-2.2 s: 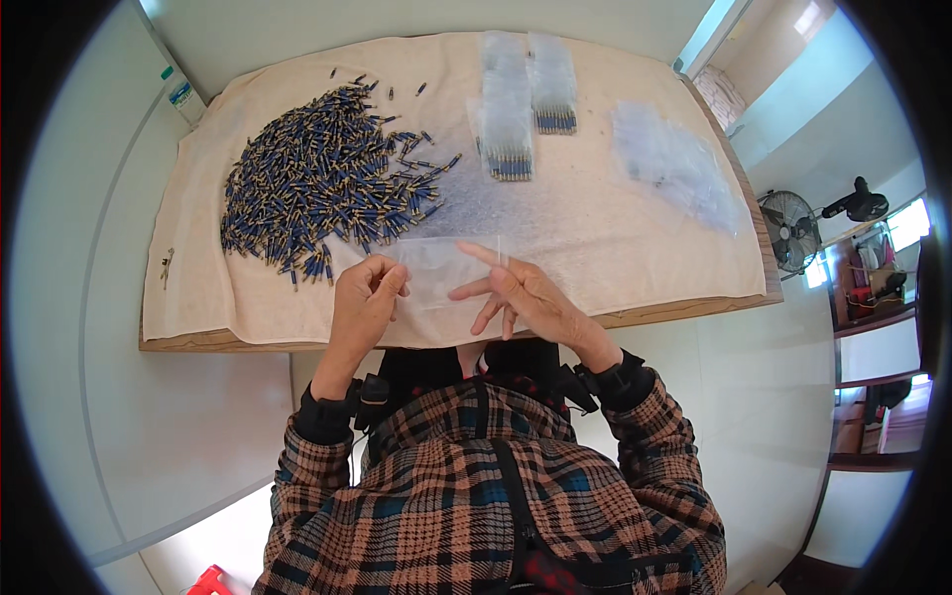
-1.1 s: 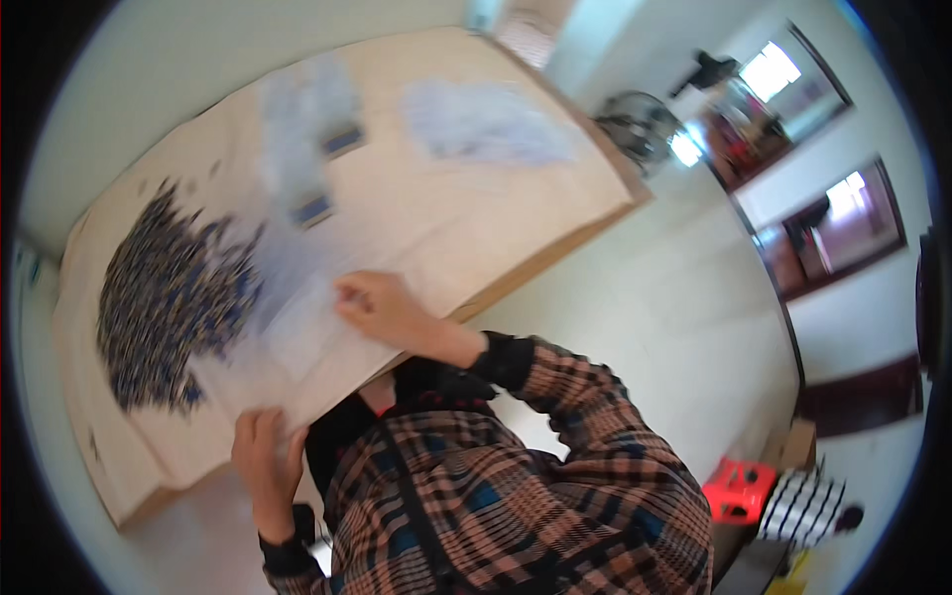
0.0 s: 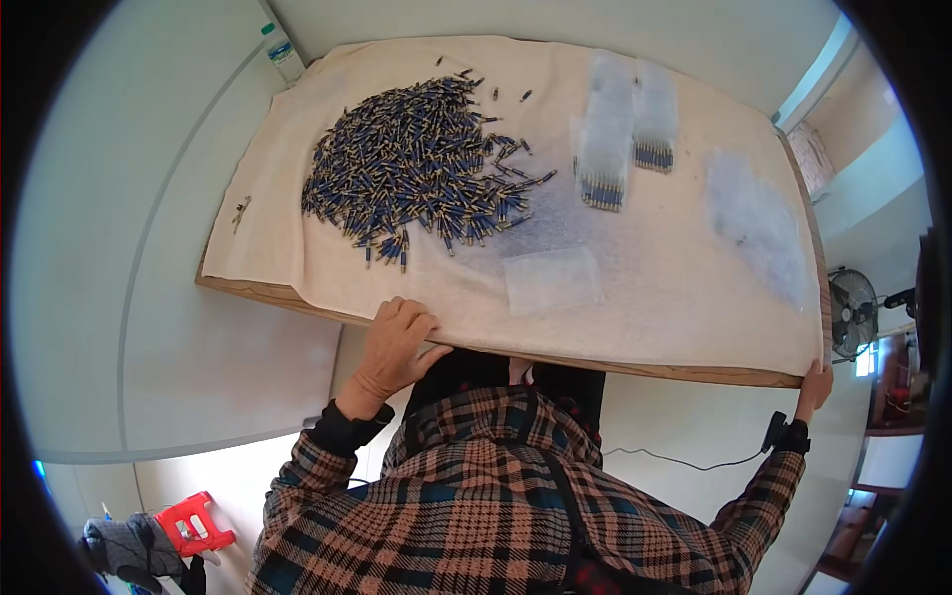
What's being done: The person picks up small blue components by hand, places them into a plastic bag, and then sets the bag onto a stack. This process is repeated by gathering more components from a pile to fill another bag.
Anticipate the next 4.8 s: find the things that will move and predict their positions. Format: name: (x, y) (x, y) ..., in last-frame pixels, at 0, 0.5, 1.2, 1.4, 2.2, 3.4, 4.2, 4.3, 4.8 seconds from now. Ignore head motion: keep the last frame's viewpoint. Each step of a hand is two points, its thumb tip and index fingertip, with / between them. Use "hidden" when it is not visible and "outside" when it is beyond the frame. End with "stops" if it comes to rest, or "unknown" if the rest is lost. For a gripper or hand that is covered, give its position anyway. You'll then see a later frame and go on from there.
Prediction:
small bunch of blue and gold connectors: hidden hidden hidden hidden hidden (444, 203) (464, 195) (469, 197) (480, 210)
left hand: (443, 347)/(433, 324) (440, 350)/(434, 337) (506, 319)/(508, 306) (505, 311)/(504, 299) (509, 308)/(505, 299) (436, 215)/(428, 200) (457, 208)/(460, 185) (454, 217)/(459, 193) (462, 228)/(455, 202)
right hand: (818, 358)/(821, 362) (823, 346)/(833, 343) (594, 289)/(597, 291) (581, 295)/(584, 297) (572, 296)/(563, 294) (469, 214)/(473, 167) (476, 200)/(465, 180) (484, 200)/(471, 183) (501, 214)/(501, 188)

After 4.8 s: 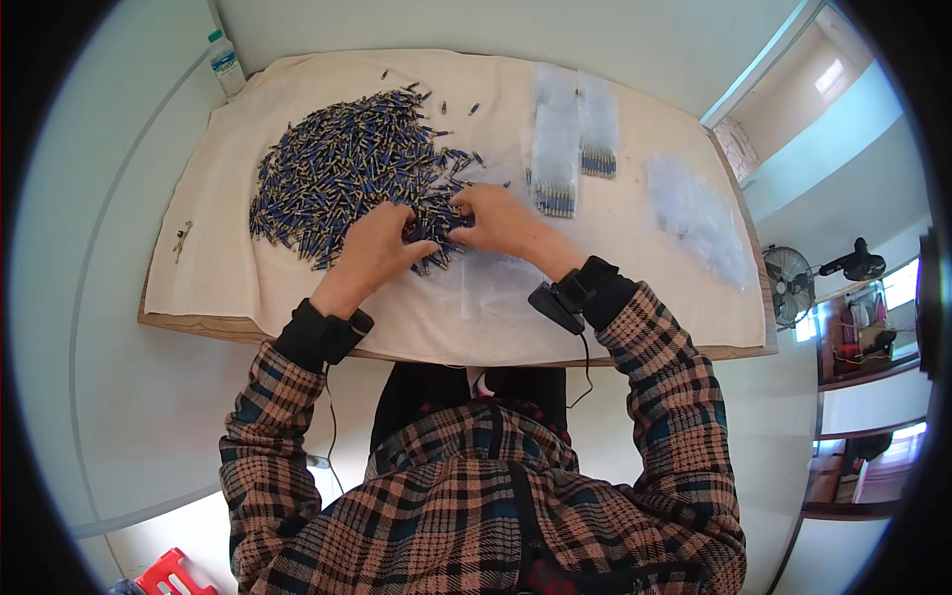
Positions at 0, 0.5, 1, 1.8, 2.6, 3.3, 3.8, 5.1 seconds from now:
small bunch of blue and gold connectors: (437, 225) (436, 228) (428, 215) (429, 225) (490, 314) (511, 314) (508, 324) (563, 297)
left hand: (421, 244)/(412, 218) (426, 241)/(415, 231) (424, 230)/(419, 225) (431, 229)/(432, 234) (486, 309)/(484, 309) (507, 309)/(506, 307) (500, 321)/(503, 316) (508, 323)/(512, 316)
right hand: (457, 228)/(456, 202) (443, 241)/(439, 216) (438, 221)/(433, 211) (442, 240)/(434, 224) (502, 325)/(495, 293) (529, 319)/(532, 310) (525, 331)/(521, 322) (578, 298)/(574, 300)

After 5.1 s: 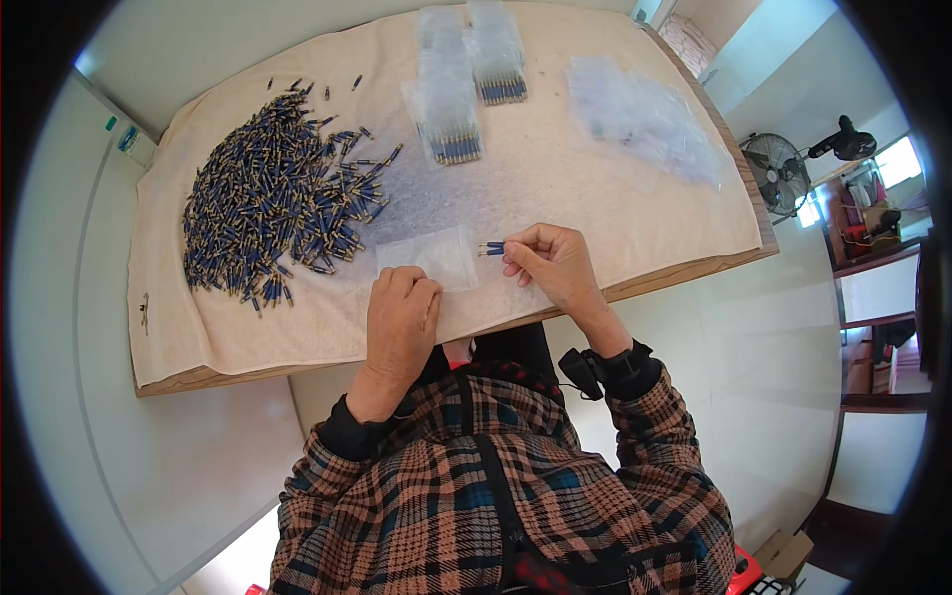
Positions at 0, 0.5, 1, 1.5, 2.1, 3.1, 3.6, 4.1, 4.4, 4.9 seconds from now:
clear plastic zip bag: (428, 260) (426, 269) (424, 274) (425, 273) (424, 275) (413, 284) stops
small bunch of blue and gold connectors: (494, 248) (459, 266) (447, 262) (443, 260) (441, 253) stops
small bunch of blue and gold connectors: hidden hidden hidden hidden hidden hidden (295, 251) (331, 227) (331, 219) (322, 222)
left hand: (434, 297)/(434, 289) (436, 305)/(440, 295) (438, 316)/(445, 299) (439, 318)/(447, 299) (441, 319)/(446, 297) (322, 261)/(301, 233) (303, 260)/(300, 243) (325, 239)/(324, 225) (317, 234)/(320, 226) (310, 225)/(316, 224)
right hand: (506, 247)/(505, 249) (478, 262)/(473, 261) (467, 261)/(469, 253) (461, 264)/(472, 255) (455, 260)/(467, 248) (370, 219)/(366, 183) (308, 262)/(294, 235) (345, 216)/(333, 213) (347, 210)/(335, 201) (341, 224)/(328, 216)

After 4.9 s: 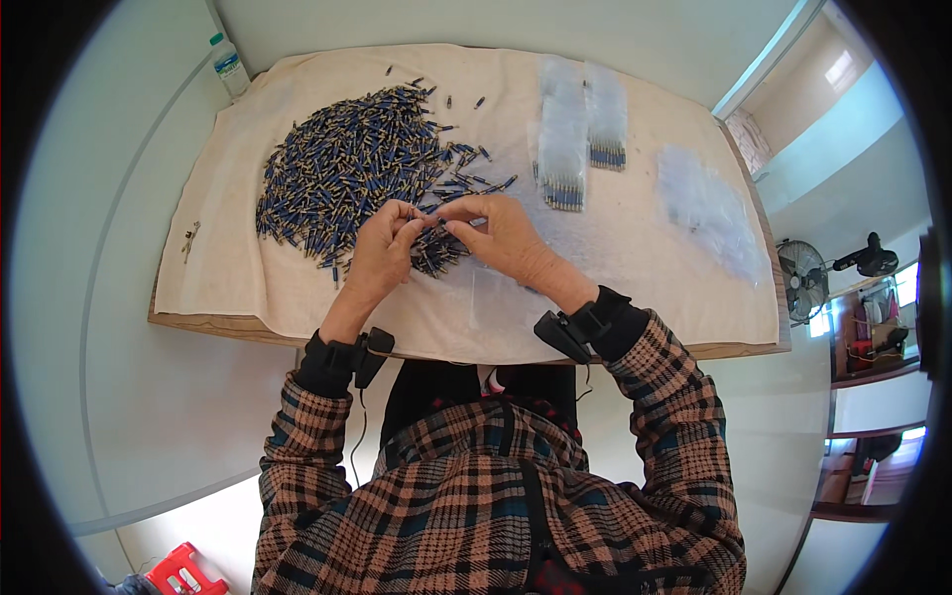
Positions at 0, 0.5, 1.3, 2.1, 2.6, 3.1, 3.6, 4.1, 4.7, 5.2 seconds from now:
small bunch of blue and gold connectors: (431, 220) (431, 225) (473, 279) (489, 303) (505, 329) (548, 338) (568, 303) (532, 311) (530, 304) (532, 302)
left hand: (419, 219)/(423, 220) (430, 227)/(437, 230) (457, 266)/(463, 259) (471, 298)/(479, 298) (489, 317)/(489, 321) (523, 335)/(520, 330) (518, 341)/(524, 321) (518, 338)/(522, 331) unknown
right hand: (451, 228)/(438, 217) (442, 245)/(438, 225) (486, 279)/(484, 258) (503, 310)/(503, 302) (520, 341)/(519, 329) (569, 342)/(566, 332) (582, 306)/(579, 303) (550, 310)/(549, 310) (544, 308)/(552, 305) (533, 317)/(552, 308)

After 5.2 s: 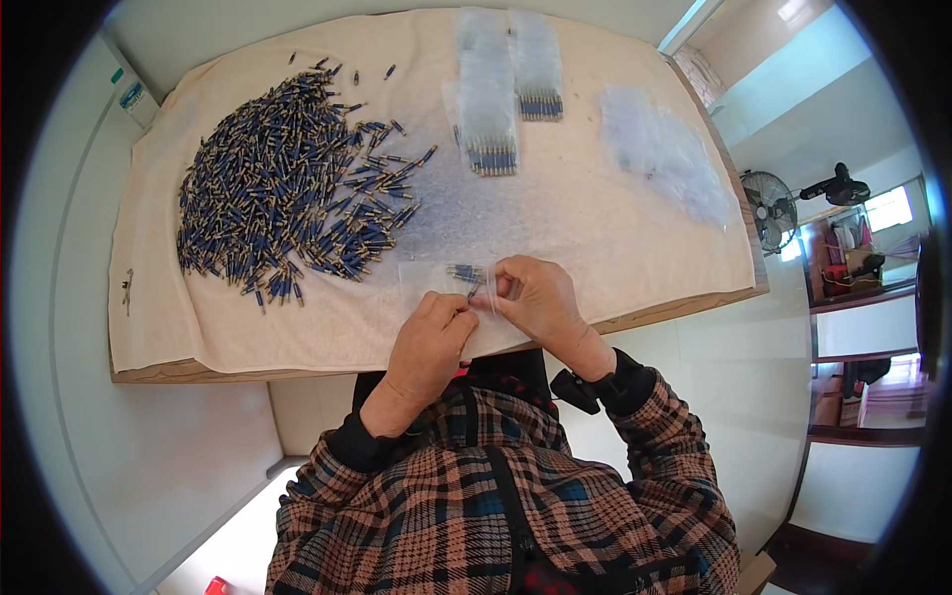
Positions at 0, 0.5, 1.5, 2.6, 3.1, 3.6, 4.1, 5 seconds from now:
clear plastic zip bag: (448, 289) (449, 291) (474, 261) (452, 290) (446, 286) (442, 289) (434, 291) (436, 307)
left hand: (465, 331)/(469, 323) (467, 334)/(475, 321) (487, 292)/(484, 286) (480, 318)/(478, 308) (476, 343)/(482, 319) (472, 338)/(477, 322) (458, 332)/(458, 311) (335, 228)/(331, 217)
right hand: (478, 300)/(497, 286) (482, 294)/(499, 284) (496, 252)/(511, 248) (490, 282)/(505, 274) (492, 291)/(510, 284) (483, 292)/(505, 292) (507, 272)/(514, 265) (343, 240)/(335, 217)

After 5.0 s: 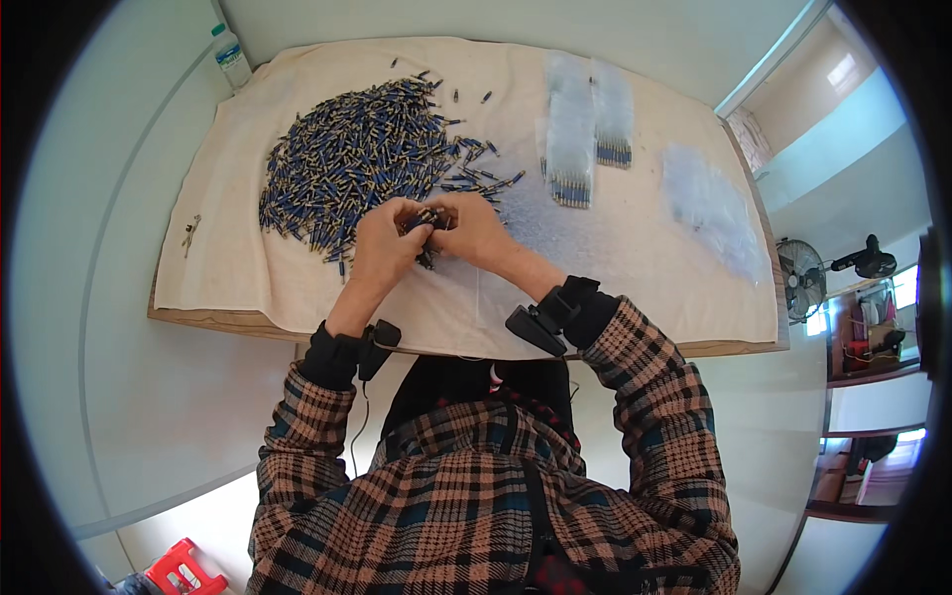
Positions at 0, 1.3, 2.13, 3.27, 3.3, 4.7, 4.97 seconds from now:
small bunch of blue and gold connectors: (428, 220) (448, 212) (479, 244) (562, 296) (560, 297) (538, 308) (535, 305)
left hand: (424, 223)/(421, 212) (434, 220)/(434, 216) (473, 250)/(480, 261) (520, 286)/(510, 274) (520, 287)/(511, 274) (509, 296)/(509, 281) (511, 292)/(513, 277)
right hand: (429, 235)/(424, 213) (462, 210)/(457, 207) (490, 238)/(481, 231) (573, 298)/(571, 295) (571, 298)/(570, 295) (551, 313)/(559, 308) (544, 314)/(557, 309)

